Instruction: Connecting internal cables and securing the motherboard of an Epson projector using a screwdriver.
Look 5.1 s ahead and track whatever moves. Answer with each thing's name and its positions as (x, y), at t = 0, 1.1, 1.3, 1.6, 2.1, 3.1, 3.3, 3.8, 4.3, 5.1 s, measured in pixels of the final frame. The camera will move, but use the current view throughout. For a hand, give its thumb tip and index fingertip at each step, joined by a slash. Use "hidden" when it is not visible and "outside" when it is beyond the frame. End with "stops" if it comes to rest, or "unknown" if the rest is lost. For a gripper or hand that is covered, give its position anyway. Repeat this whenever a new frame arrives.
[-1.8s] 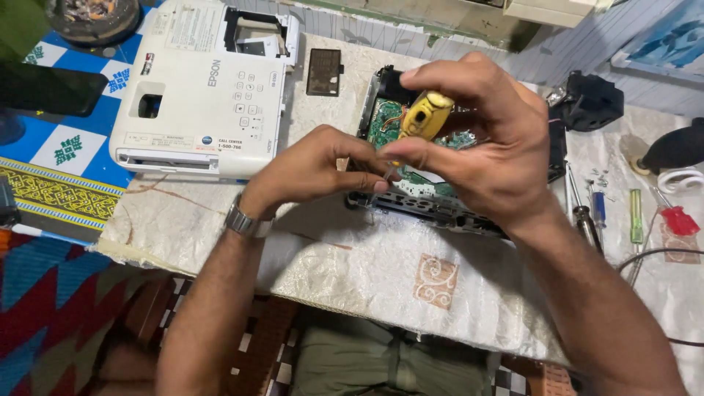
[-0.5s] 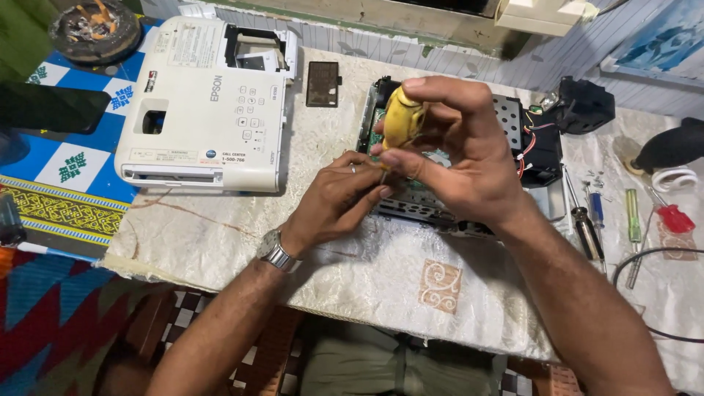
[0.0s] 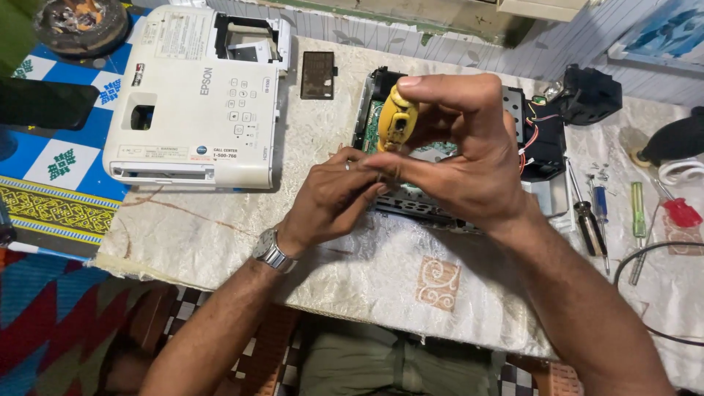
yellow-handled screwdriver: (394, 132) (410, 127) (526, 95) (699, 90) outside outside outside (699, 146) (695, 151) outside
left hand: (385, 189)/(389, 180) (384, 186)/(379, 196) (400, 188)/(414, 162) (472, 270)/(489, 200) (480, 247)/(498, 232) (501, 229)/(519, 221) (503, 230)/(517, 220) (527, 225)/(510, 183) (521, 221)/(506, 185) (513, 220)/(508, 190)
right hand: (372, 171)/(418, 85) (379, 161)/(435, 89) (514, 69)/outside outside outside outside outside outside outside outside

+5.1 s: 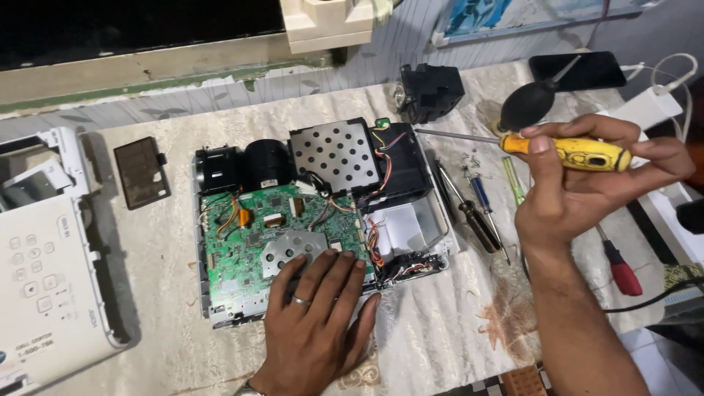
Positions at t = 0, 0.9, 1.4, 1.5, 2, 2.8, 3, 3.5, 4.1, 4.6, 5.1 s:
yellow-handled screwdriver: (526, 145) (470, 150) (445, 184) (445, 189) (446, 195) (436, 205) stops
small blue screwdriver: (484, 202) (484, 202) (484, 202) (484, 202) (484, 202) (484, 202) (484, 202) (484, 202) (501, 185) (495, 180) (495, 180)
black-handled screwdriver: (468, 209) (468, 209) (468, 209) (468, 209) (468, 209) (468, 209) (468, 209) (468, 209) (468, 209) (469, 210) (521, 180)
left hand: (380, 296)/(363, 266) (375, 299)/(361, 268) (373, 298)/(360, 268) (372, 301)/(360, 268) (370, 300)/(355, 273) (366, 306)/(356, 276) (366, 304)/(357, 275) stops
right hand: (553, 134)/(625, 149) (462, 148)/(487, 145) (448, 204)/(436, 169) (455, 210)/(434, 171) (447, 192)/(438, 177) (483, 161)/(485, 157) (470, 166)/(473, 162) (482, 165)/(482, 160) (494, 165)/(500, 159) (459, 229)/(474, 221) (513, 193)/(521, 194)

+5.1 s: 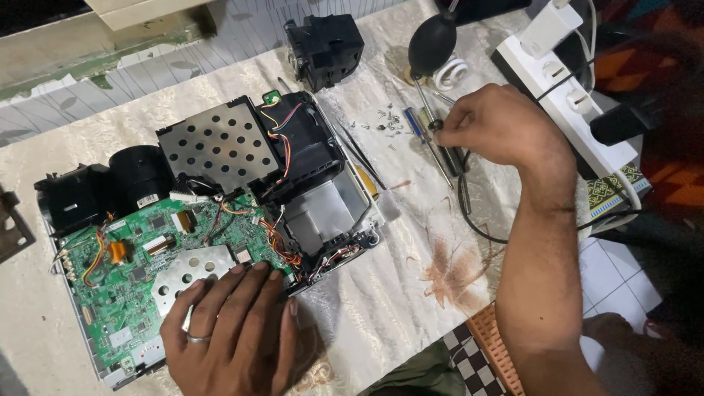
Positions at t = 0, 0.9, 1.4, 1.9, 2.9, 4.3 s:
yellow-handled screwdriver: (361, 174) (361, 174) (361, 174) (361, 174) hidden (370, 106)
black-handled screwdriver: (438, 128) (440, 137) (429, 152) stops
tiny metal screw: hidden hidden hidden hidden (311, 232) (113, 229)
left hand: (292, 302)/(281, 275) (293, 305)/(279, 276) (292, 304)/(278, 274) (293, 304)/(280, 277) (308, 261)/(300, 249) (96, 248)/(122, 239)
right hand: (438, 141)/(447, 141) (441, 150)/(453, 147) (423, 125)/(428, 120) (398, 135)/(400, 132) (324, 227)/(312, 227) (413, 108)/(382, 87)

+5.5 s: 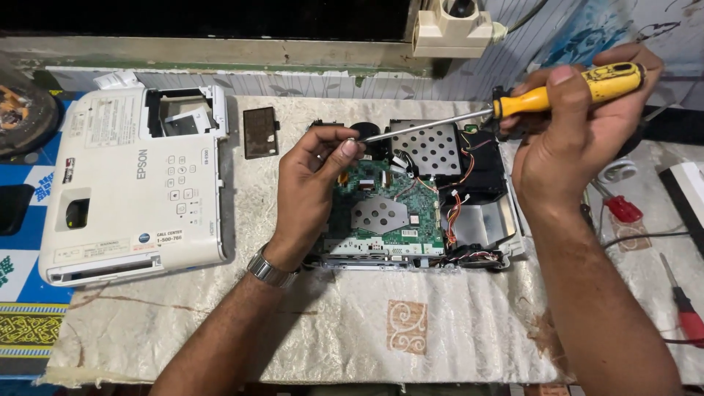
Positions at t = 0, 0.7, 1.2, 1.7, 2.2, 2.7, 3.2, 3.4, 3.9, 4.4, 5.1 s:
yellow-handled screwdriver: (517, 105) (493, 107) (512, 92) (491, 67) (448, 81) (440, 83) (437, 89) (431, 92) (422, 89) (420, 86) (415, 87)
tiny metal screw: (361, 141) (352, 135) (361, 141) (385, 140) (379, 160) (377, 162) (376, 163) (376, 164) hidden hidden hidden
left hand: (355, 146)/(356, 135) (347, 144)/(350, 134) (354, 149)/(361, 142) (364, 163)/(369, 140) (360, 184)/(371, 178) (360, 187)/(372, 176) (352, 179)/(370, 177) (352, 179)/(370, 177) (354, 178)/(371, 177) (354, 178)/(369, 178) (360, 187)/(369, 179)
right hand: (563, 70)/(599, 68) (531, 83)/(589, 71) (447, 109)/(432, 109) (436, 93)/(436, 95) (406, 111)/(409, 107) (400, 115)/(403, 111) (396, 120)/(396, 122) (396, 122)/(393, 123) (393, 122)/(383, 119) (384, 121)/(388, 123) (379, 130)/(408, 142)

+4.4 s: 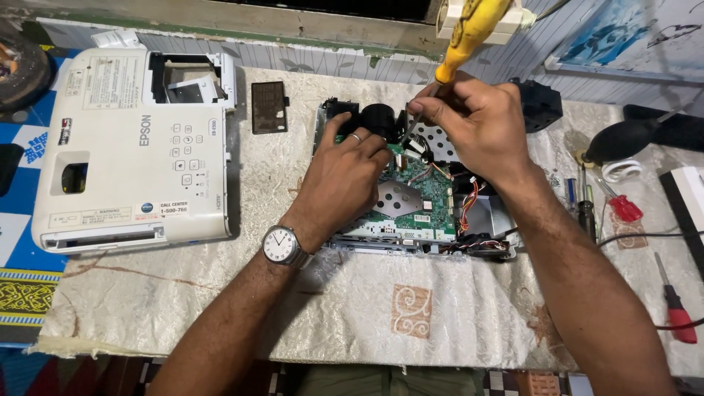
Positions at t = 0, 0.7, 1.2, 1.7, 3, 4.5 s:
yellow-handled screwdriver: (449, 68) (440, 70) (436, 69) (430, 68) (451, 63) (440, 63)
left hand: (372, 159)/(386, 160) (376, 169)/(385, 162) (409, 136)/(404, 137) (400, 144)/(402, 144) (404, 145)/(398, 146) (392, 142)/(403, 138)
right hand: (412, 101)/(415, 103) (403, 111)/(430, 125) (402, 108)/(426, 118) (407, 103)/(420, 106) (402, 104)/(421, 114) (425, 109)/(417, 108)

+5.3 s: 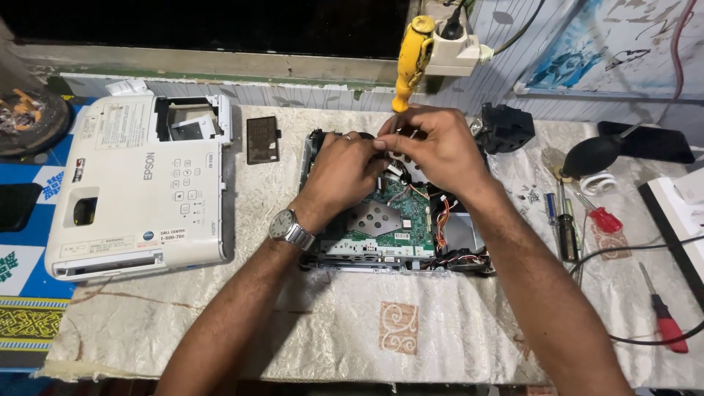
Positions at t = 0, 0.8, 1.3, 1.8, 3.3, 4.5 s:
left hand: (380, 168)/(378, 168) (381, 165)/(387, 167) (374, 166)/(389, 161) (367, 163)/(387, 166) (368, 168)/(382, 162) (354, 177)/(389, 143)
right hand: (380, 142)/(383, 138) (377, 82)/(422, 71) (380, 76)/(417, 53) (379, 86)/(433, 70) (393, 87)/(399, 58) (391, 78)/(437, 67)

